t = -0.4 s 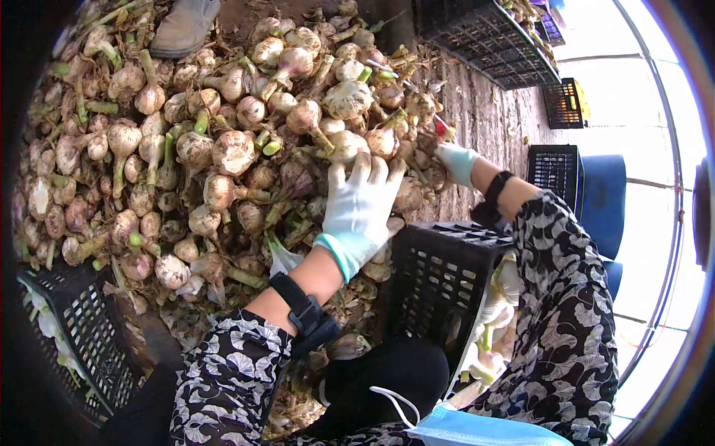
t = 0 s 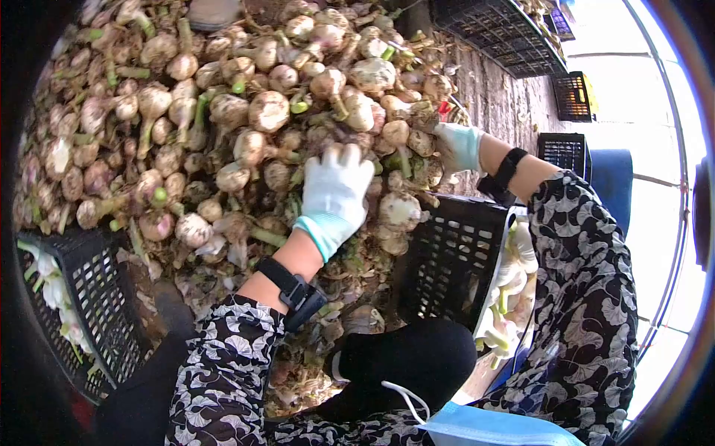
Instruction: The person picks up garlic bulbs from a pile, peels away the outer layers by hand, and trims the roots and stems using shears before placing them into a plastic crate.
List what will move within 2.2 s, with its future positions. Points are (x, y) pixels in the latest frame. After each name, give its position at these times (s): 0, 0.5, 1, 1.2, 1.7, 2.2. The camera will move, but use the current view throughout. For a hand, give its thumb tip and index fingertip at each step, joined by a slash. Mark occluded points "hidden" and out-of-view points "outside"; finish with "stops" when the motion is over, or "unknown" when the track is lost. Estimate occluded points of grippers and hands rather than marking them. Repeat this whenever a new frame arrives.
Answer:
red-handled shears: (445, 109) (342, 108) (415, 92) (410, 94) (334, 194) hidden
unpeeled garlic bulb: (395, 133) (359, 210) (369, 238) (369, 238) hidden hidden
left hand: (353, 192)/(363, 170) (266, 216)/(246, 188) (291, 166)/(267, 115) (295, 183)/(280, 138) (257, 239)/(240, 223) (187, 287)/(171, 265)
right hand: (436, 166)/(421, 140) (382, 182)/(357, 159) (390, 110)/(398, 104) (407, 154)/(395, 124) (315, 211)/(323, 192) (390, 213)/(404, 188)

